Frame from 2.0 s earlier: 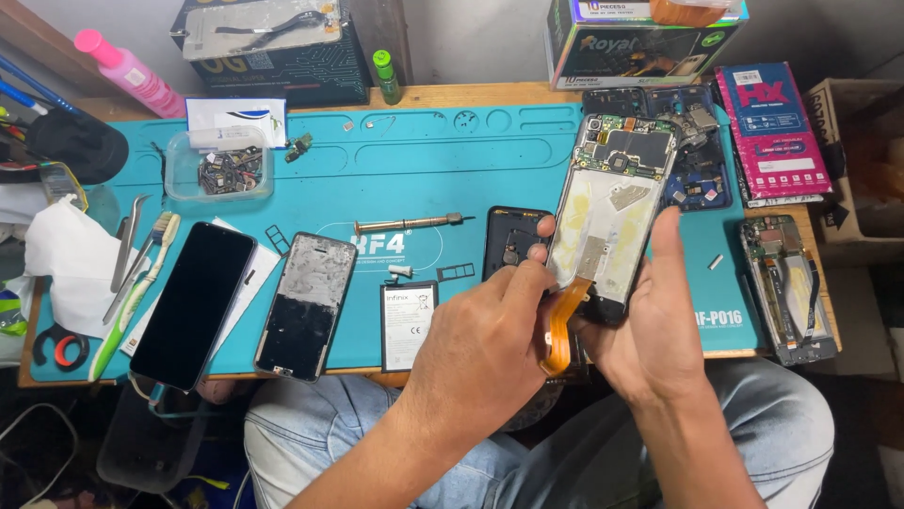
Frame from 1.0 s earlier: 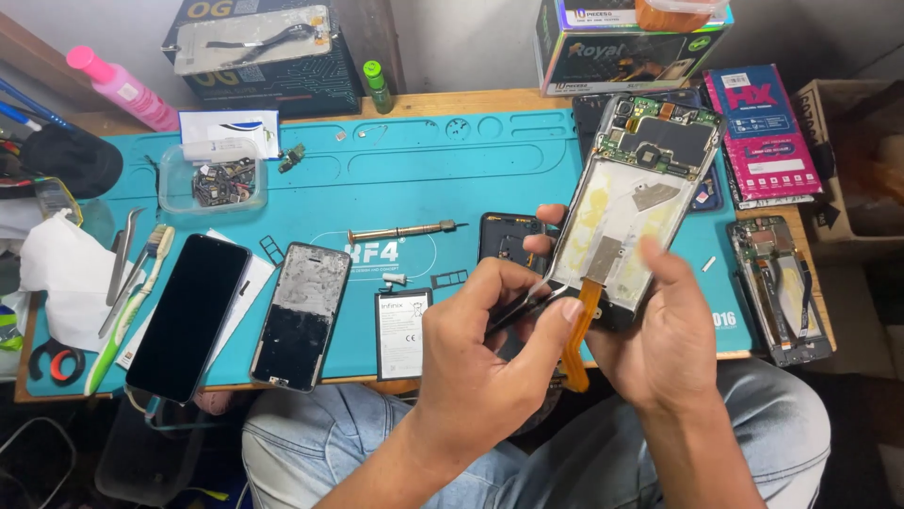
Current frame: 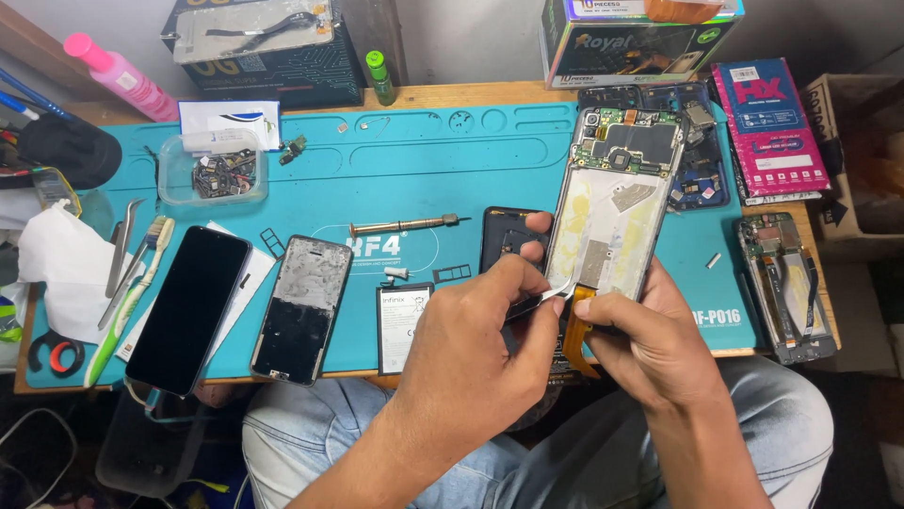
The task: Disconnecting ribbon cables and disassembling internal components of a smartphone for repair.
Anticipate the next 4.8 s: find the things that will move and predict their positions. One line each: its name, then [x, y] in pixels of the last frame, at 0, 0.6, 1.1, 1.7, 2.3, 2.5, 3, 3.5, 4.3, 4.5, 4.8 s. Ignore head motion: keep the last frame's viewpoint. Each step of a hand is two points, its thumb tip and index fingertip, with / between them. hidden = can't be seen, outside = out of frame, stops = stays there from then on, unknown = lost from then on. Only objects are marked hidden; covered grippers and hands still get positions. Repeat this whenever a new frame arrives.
opened smartphone chassis with orange ribbon cable: [610, 216] [608, 215] [604, 218] [606, 223] [597, 228] [607, 227] [606, 226] [588, 229] [586, 239] [607, 239] [619, 237]
black curved tweezers: [531, 303] [544, 300] [547, 304] [534, 310] [519, 310] [482, 300] [117, 278] [116, 216] [107, 272] stops
silver curved tweezers: [121, 249] [121, 249] [121, 249] [121, 249] [121, 249] [121, 249] [121, 249] [216, 258] [423, 278] [509, 325] [548, 327]
left hand: [549, 303]/[539, 305] [547, 302]/[537, 301] [546, 302]/[533, 311] [550, 311]/[541, 313] [543, 306]/[531, 311] [499, 302]/[494, 293] [125, 270]/[124, 254] [128, 208]/[125, 203] [402, 281]/[433, 266] [525, 323]/[531, 316] [567, 326]/[573, 321]
right hand: [575, 305]/[566, 210] [576, 306]/[557, 218] [573, 306]/[550, 224] [586, 319]/[565, 221] [587, 318]/[562, 221] [590, 315]/[569, 226] [591, 276]/[564, 240] [576, 280]/[559, 227] [563, 318]/[537, 240] [577, 326]/[544, 248] [594, 324]/[562, 240]

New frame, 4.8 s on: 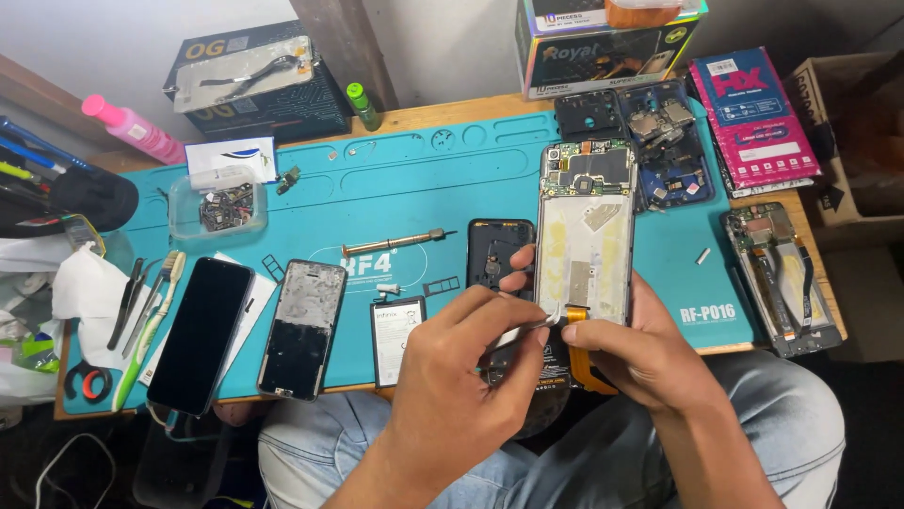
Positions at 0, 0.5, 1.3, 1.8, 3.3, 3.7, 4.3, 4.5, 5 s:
opened smartphone chassis with orange ribbon cable: [585, 239] [583, 242] [579, 244] [572, 248] hidden hidden [567, 256] [573, 257] [589, 256]
silver curved tweezers: [520, 331] [520, 333] [529, 331] [533, 333] [152, 268] stops
straight silver tweezers: [144, 312] [144, 312] [144, 312] [144, 312] [144, 312] [136, 283] [332, 347] [456, 335] [533, 350]
left hand: [535, 329]/[539, 324] [540, 329]/[538, 328] [539, 331]/[540, 330] [537, 334]/[538, 334] [131, 295]/[132, 289] [148, 295]/[149, 303] [344, 342]/[355, 348] [438, 336]/[462, 350] [527, 354]/[521, 360]
right hand: [563, 326]/[534, 246] [564, 333]/[535, 246] [572, 336]/[549, 261] [571, 341]/[539, 263] unknown

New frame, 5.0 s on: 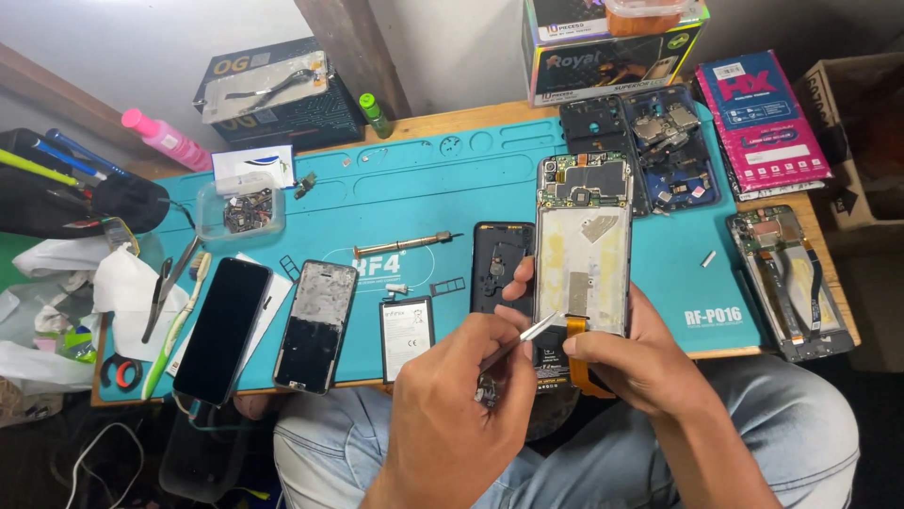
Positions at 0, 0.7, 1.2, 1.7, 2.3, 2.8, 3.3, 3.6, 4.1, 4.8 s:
opened smartphone chassis with orange ribbon cable: [583, 253] [597, 246] [606, 241] [601, 236] [619, 236] [629, 242] [626, 245] [627, 244] [626, 244] [612, 245]
straight silver tweezers: [520, 339] [527, 341] [536, 333] [533, 328] [539, 329] [552, 327] [555, 324] [555, 324] [554, 323] [543, 316]
left hand: [519, 346]/[513, 351] [534, 348]/[522, 359] [535, 344]/[525, 354] [533, 341]/[523, 351] [535, 340]/[533, 349] [549, 337]/[545, 346] [554, 336]/[548, 340] [553, 335]/[546, 340] [555, 333]/[547, 339] [548, 321]/[541, 329]
right hand: [566, 344]/[531, 265] [555, 335]/[540, 246] [578, 311]/[551, 239] [563, 321]/[550, 236] [564, 323]/[552, 244] [696, 239]/[564, 213] [695, 234]/[569, 210] [694, 233]/[571, 211] [694, 231]/[573, 210] [666, 227]/[555, 215]

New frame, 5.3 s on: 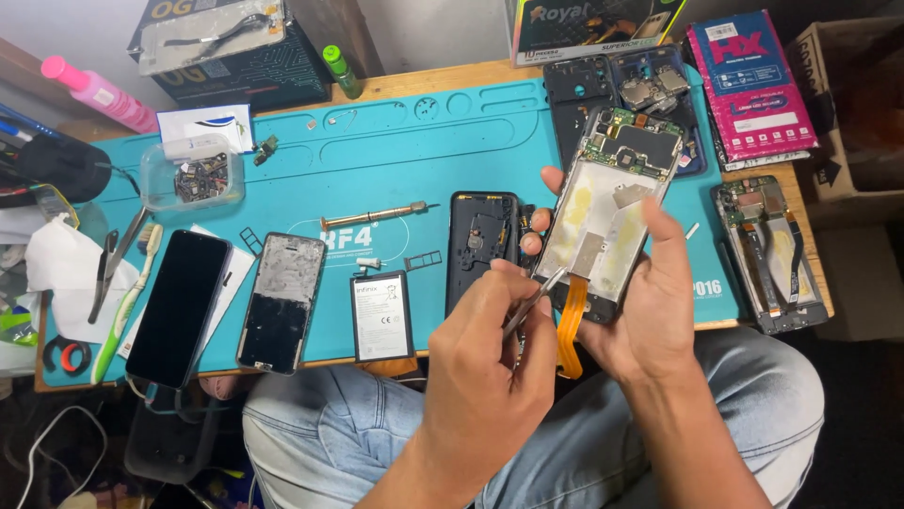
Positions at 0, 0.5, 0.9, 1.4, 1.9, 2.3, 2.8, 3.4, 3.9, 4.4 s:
opened smartphone chassis with orange ribbon cable: [607, 212] [617, 207] [624, 204] [578, 226] [623, 216] [630, 208] [635, 205] [642, 206] [633, 208] [623, 209]
straight silver tweezers: [534, 300] [532, 303] [536, 299] [551, 279] [535, 310] [550, 306] [551, 302] [561, 294] stops
left hand: [537, 303]/[532, 305] [533, 304]/[529, 308] [536, 303]/[536, 298] [533, 295]/[536, 298] [542, 313]/[542, 316] [548, 311]/[552, 299] [553, 308]/[552, 295] [549, 307]/[554, 308] [546, 307]/[552, 312] [545, 299]/[545, 308]
right hand: [640, 216]/[549, 176] [575, 302]/[556, 168] [566, 302]/[557, 166] [546, 310]/[526, 186] [625, 301]/[561, 172] [603, 303]/[566, 166] [581, 307]/[570, 163] [731, 199]/[568, 164] [716, 195]/[562, 172] [701, 193]/[554, 175]

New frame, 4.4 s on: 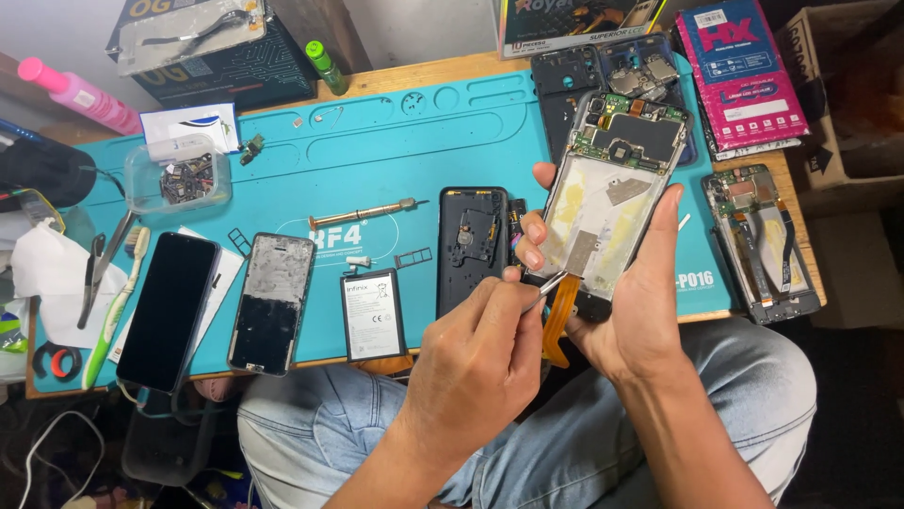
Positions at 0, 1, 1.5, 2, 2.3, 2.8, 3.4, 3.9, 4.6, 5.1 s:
opened smartphone chassis with orange ribbon cable: [607, 205] [589, 210] [581, 213] [581, 213] [579, 213] [571, 216] [567, 209] [666, 188] [643, 174] [597, 182]
straight silver tweezers: [542, 290] [530, 300] [525, 295] [525, 295] [523, 294] [520, 294] [516, 290] [496, 338] [532, 326] [556, 319]
left hand: [531, 297]/[532, 307] [525, 302]/[522, 315] [525, 302]/[520, 310] [528, 302]/[523, 308] [528, 301]/[519, 310] [527, 298]/[515, 310] [522, 298]/[513, 311] [519, 329]/[518, 321] [552, 354]/[546, 343] [592, 309]/[589, 331]
right hand: [685, 188]/[539, 172] [661, 181]/[521, 180] [653, 179]/[518, 182] [650, 176]/[519, 184] [648, 177]/[517, 185] [636, 174]/[514, 184] [631, 176]/[511, 182] [756, 162]/[603, 135] [734, 163]/[609, 127] [591, 245]/[578, 154]

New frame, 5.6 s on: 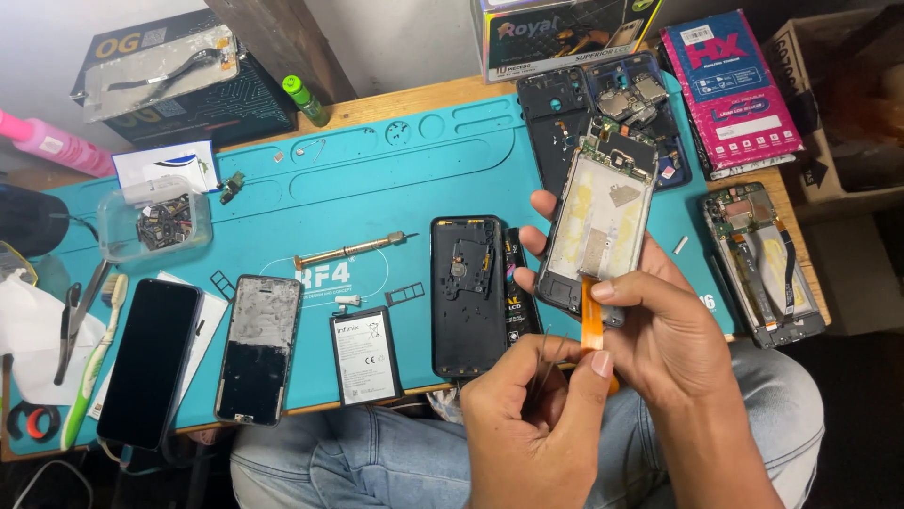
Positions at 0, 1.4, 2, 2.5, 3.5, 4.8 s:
opened smartphone chassis with orange ribbon cable: [596, 221] [603, 216] [591, 220] [604, 239] [588, 238] [584, 234]
straight silver tweezers: [562, 365] [524, 311] [515, 317] [547, 323] [542, 325] [533, 326]
left hand: [597, 355]/[592, 371] [524, 314]/[527, 306] [519, 317]/[521, 310] [539, 334]/[538, 328] [540, 335]/[532, 339] [539, 327]/[526, 351]
right hand: [593, 294]/[571, 189] [565, 309]/[562, 200] [563, 313]/[548, 208] [678, 196]/[532, 205] [658, 192]/[526, 217] [646, 187]/[522, 211]

